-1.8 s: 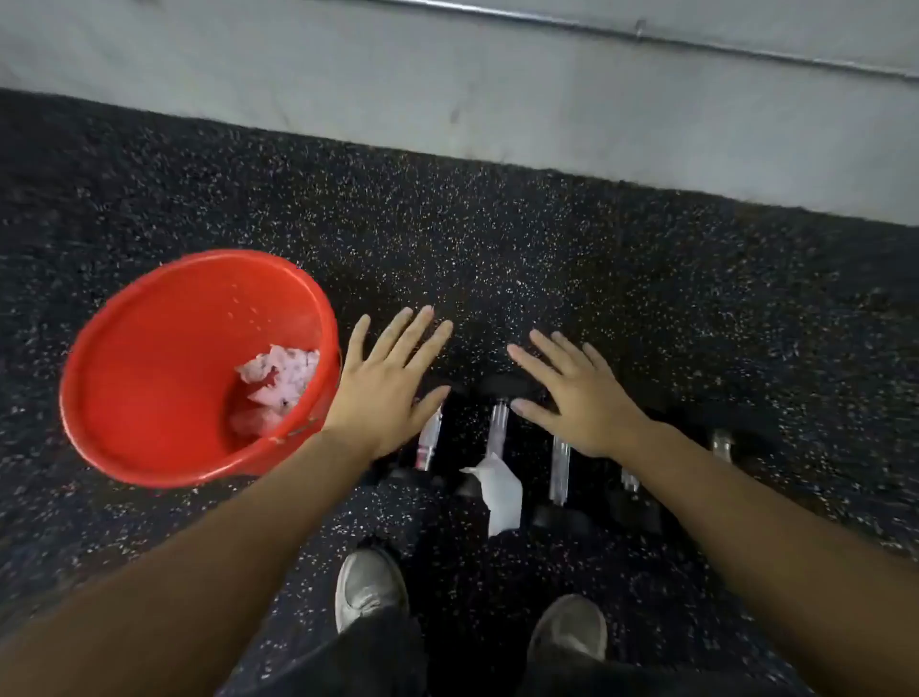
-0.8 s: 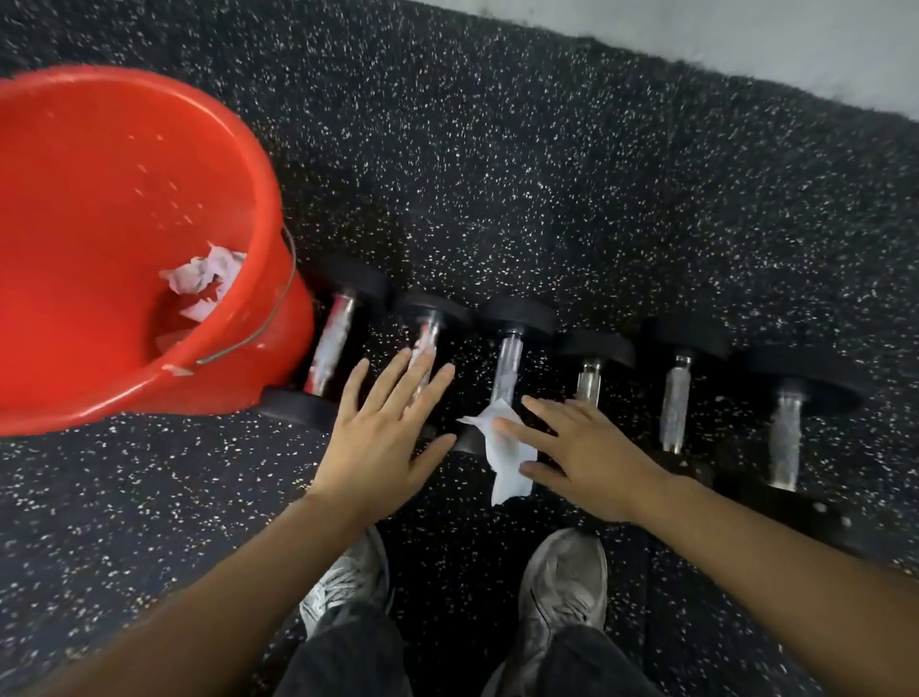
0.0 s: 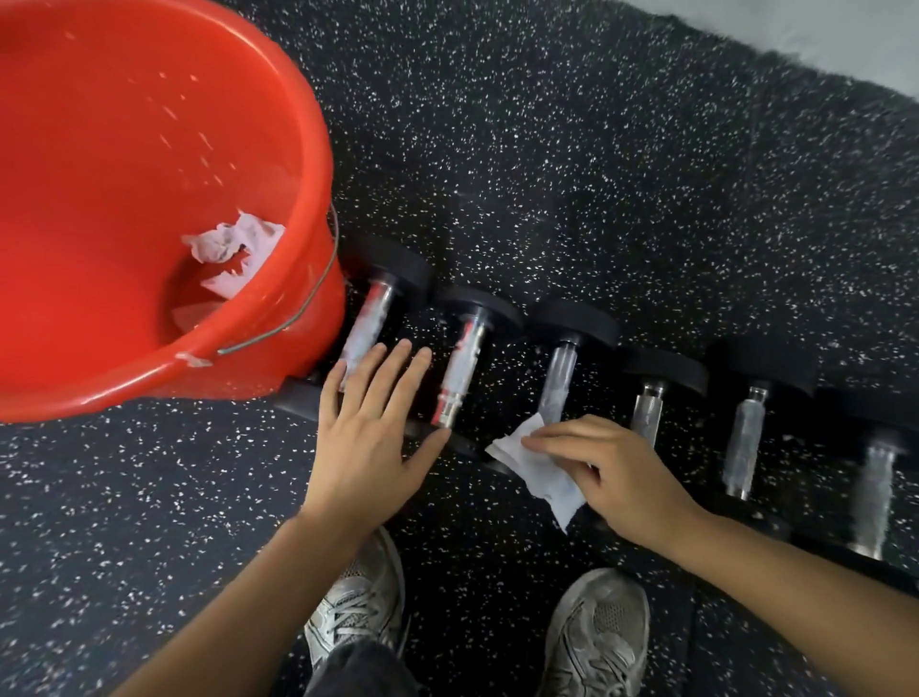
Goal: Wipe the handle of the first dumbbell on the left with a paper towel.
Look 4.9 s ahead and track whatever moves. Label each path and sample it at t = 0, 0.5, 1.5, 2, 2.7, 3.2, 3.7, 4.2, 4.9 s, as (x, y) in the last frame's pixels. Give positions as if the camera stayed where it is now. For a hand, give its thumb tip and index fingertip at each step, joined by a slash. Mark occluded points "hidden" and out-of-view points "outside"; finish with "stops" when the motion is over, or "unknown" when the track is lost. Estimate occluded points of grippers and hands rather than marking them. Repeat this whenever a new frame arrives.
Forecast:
white paper towel: (541, 469) (409, 361) (345, 357) (360, 348) (360, 361) (374, 331) (378, 328) (362, 363) (379, 338)
left hand: (440, 421)/(415, 349) (353, 419)/(324, 359) (335, 419)/(306, 371) (334, 417)/(306, 371) (335, 417)/(309, 374) stops
right hand: (557, 456)/(524, 439) (437, 353)/(406, 335) (338, 376)/(319, 362) (358, 347)/(340, 321) (347, 352)/(333, 331) (368, 318)/(352, 298) (370, 305)/(356, 283) (353, 345)/(333, 325) (366, 316)/(349, 299)

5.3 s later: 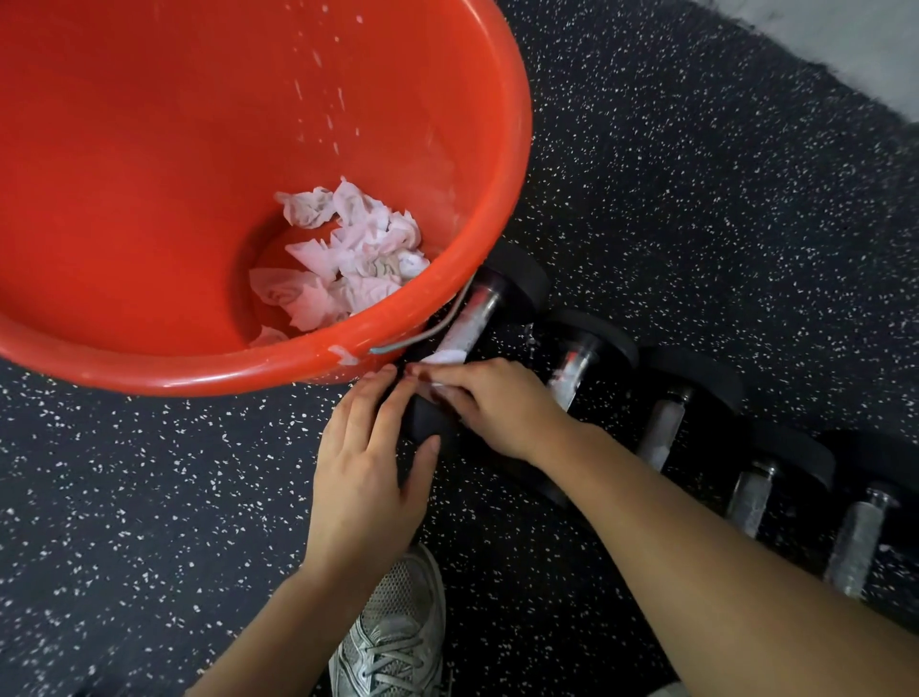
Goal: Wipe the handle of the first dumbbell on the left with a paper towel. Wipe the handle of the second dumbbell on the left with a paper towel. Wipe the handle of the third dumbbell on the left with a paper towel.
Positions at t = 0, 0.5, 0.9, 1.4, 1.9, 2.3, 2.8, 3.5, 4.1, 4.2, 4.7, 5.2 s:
white paper towel: (442, 362) (618, 348) (577, 384) (537, 436) (557, 416) (567, 406) (535, 433) (554, 420) (565, 408) (567, 400) (629, 402) (666, 437)
left hand: (428, 436)/(405, 379) (510, 452)/(488, 388) (534, 466)/(492, 390) (535, 468)/(493, 392) (535, 468)/(491, 392) (534, 467)/(493, 392) (531, 466)/(491, 395) (533, 467)/(492, 395) (537, 468)/(494, 392) (538, 468)/(496, 390) (598, 488)/(563, 402) (655, 510)/(622, 420)
right hand: (435, 384)/(409, 363) (637, 346)/(611, 310) (591, 373)/(570, 344) (538, 452)/(507, 424) (560, 407)/(536, 380) (567, 383)/(545, 357) (540, 446)/(508, 414) (553, 403)/(534, 371) (563, 391)/(546, 360) (566, 386)/(549, 354) (631, 417)/(616, 393) (700, 461)/(676, 423)

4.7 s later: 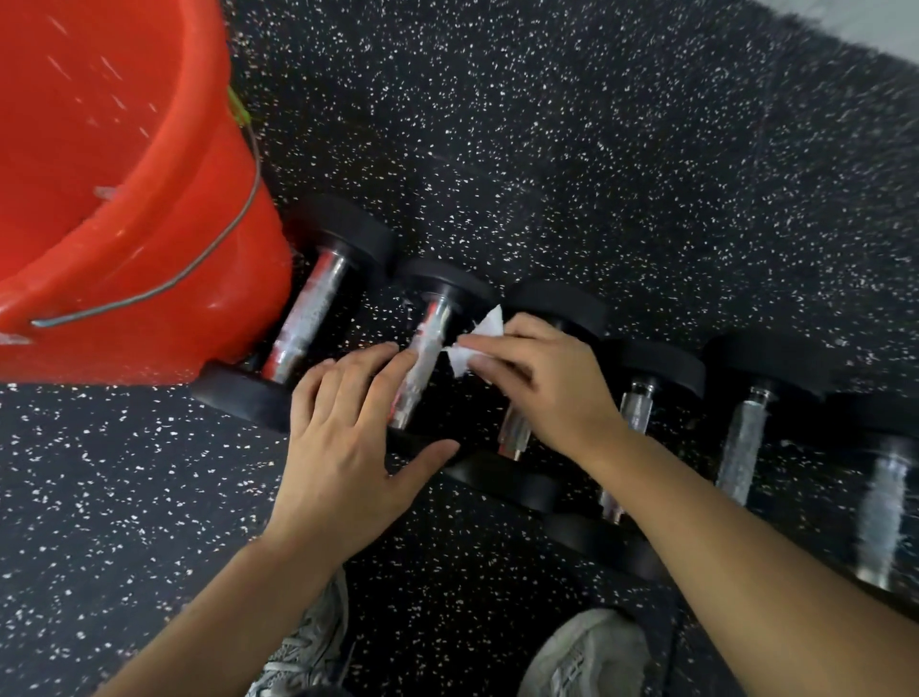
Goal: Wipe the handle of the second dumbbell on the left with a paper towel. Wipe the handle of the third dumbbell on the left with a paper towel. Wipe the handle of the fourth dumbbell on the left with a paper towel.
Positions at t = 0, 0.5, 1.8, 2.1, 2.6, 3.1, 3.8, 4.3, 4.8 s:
white paper towel: (477, 342) (533, 372) (540, 370) (541, 367) (545, 352) (534, 373) (544, 360) (534, 433) (644, 407)
left hand: (448, 434)/(405, 354) (513, 446)/(475, 362) (515, 445)/(472, 361) (516, 445)/(473, 361) (517, 446)/(473, 361) (518, 445)/(473, 362) (516, 446)/(473, 363) (524, 443)/(479, 362) (635, 536)/(594, 415)
right hand: (478, 357)/(466, 336) (565, 389)/(546, 356) (553, 382)/(550, 364) (546, 388)/(534, 356) (554, 366)/(547, 331) (551, 398)/(528, 365) (552, 371)/(540, 337) (555, 448)/(524, 428) (663, 420)/(649, 391)

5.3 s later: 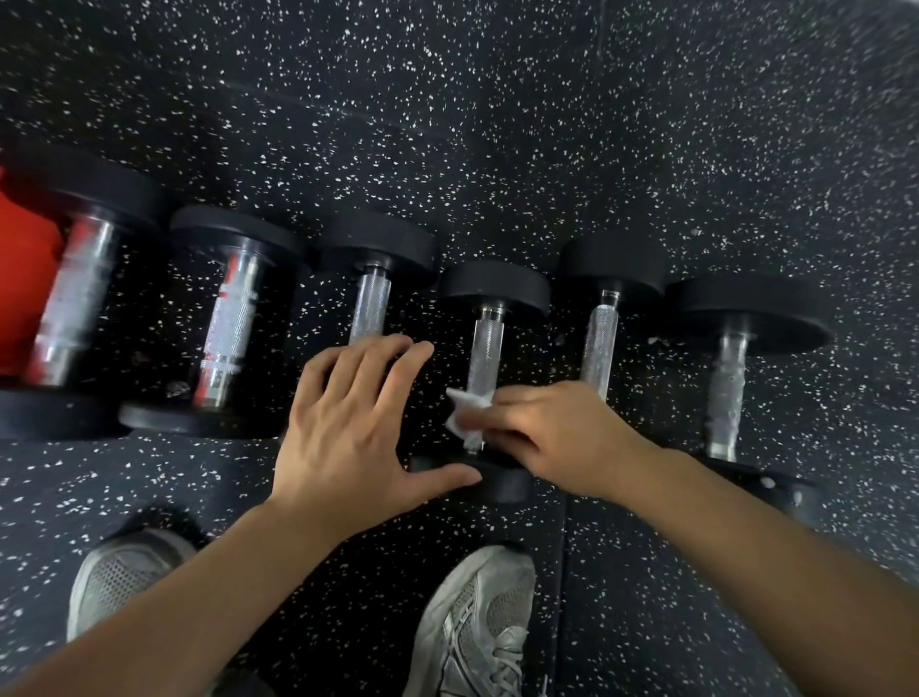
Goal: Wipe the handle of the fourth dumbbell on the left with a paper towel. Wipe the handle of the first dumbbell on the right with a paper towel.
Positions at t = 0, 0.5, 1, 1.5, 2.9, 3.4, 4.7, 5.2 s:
white paper towel: (467, 414) (474, 359) (481, 347) (478, 345) hidden hidden outside (670, 334)
right hand: (484, 432)/(453, 413) (487, 379)/(464, 358) (497, 350)/(479, 322) (499, 364)/(476, 341) unknown

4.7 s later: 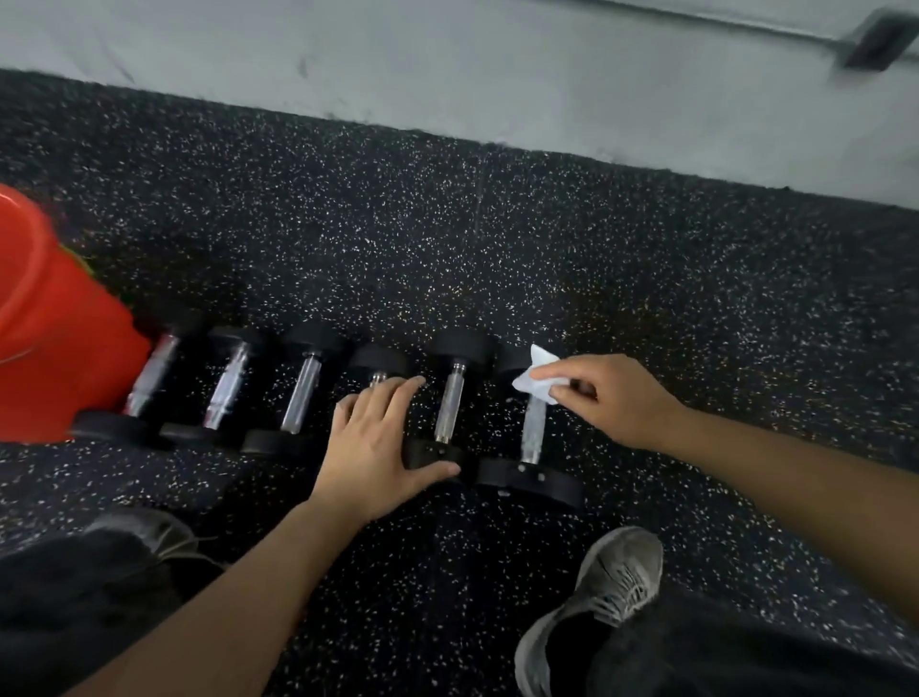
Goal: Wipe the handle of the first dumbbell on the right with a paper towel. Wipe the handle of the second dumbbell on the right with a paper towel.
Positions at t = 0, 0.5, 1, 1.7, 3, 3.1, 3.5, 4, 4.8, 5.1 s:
white paper towel: (540, 377) (469, 383) (448, 385) (446, 391) (439, 427) (436, 413) (443, 408) (514, 394) (539, 417) (538, 434)
left hand: (459, 463)/(417, 379) (442, 453)/(411, 393) (440, 455)/(398, 397) (440, 457)/(398, 403) (440, 459)/(399, 404) (440, 459)/(399, 404) (440, 456)/(401, 403) (523, 462)/(483, 396) (557, 479)/(510, 410) (578, 479)/(529, 413)
right hand: (555, 387)/(532, 373) (480, 391)/(463, 379) (458, 395)/(443, 381) (456, 399)/(439, 387) (456, 434)/(432, 433) (453, 420)/(430, 413) (455, 423)/(436, 416) (529, 403)/(508, 390) (550, 421)/(534, 407) (544, 438)/(528, 429)

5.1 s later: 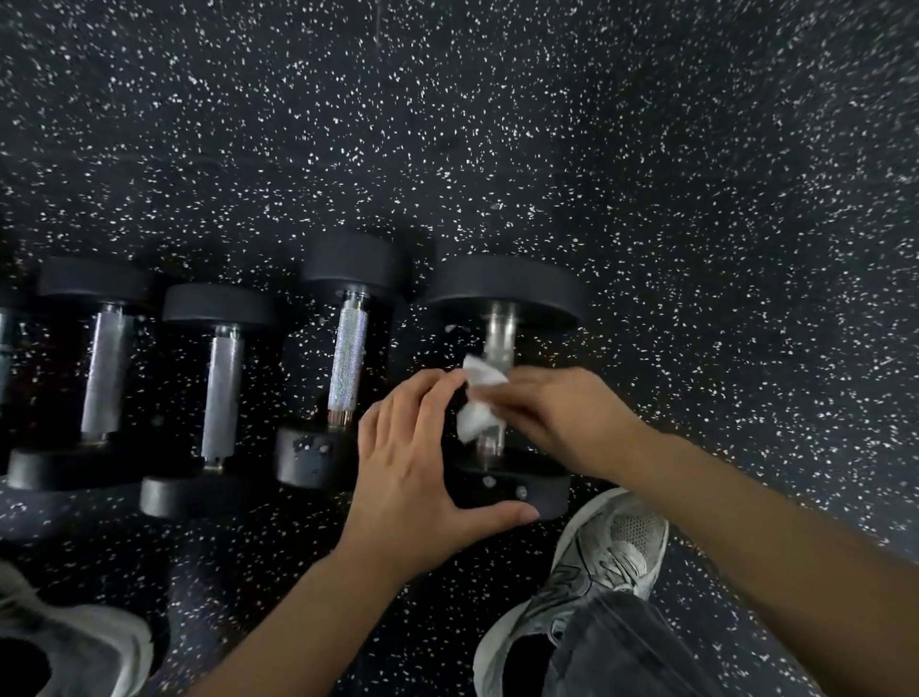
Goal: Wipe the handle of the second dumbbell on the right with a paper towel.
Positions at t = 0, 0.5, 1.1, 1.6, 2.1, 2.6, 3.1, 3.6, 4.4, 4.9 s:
white paper towel: (481, 398) (499, 373) (484, 407) (485, 387) (503, 354) (507, 358) (467, 371) (481, 367) (470, 406) (464, 410)
left hand: (537, 501)/(460, 373) (543, 503)/(462, 380) (462, 493)/(392, 374) (501, 481)/(434, 357) (504, 480)/(434, 356) (504, 479)/(433, 357) (508, 478)/(437, 352) (524, 482)/(447, 357) (531, 481)/(448, 352) (512, 484)/(433, 351)
right hand: (490, 407)/(467, 388) (499, 373)/(478, 348) (498, 419)/(467, 386) (499, 400)/(486, 366) (505, 355)/(496, 332) (509, 364)/(502, 346) (478, 386)/(470, 367) (501, 389)/(478, 355) (489, 435)/(459, 412) (468, 437)/(448, 413)

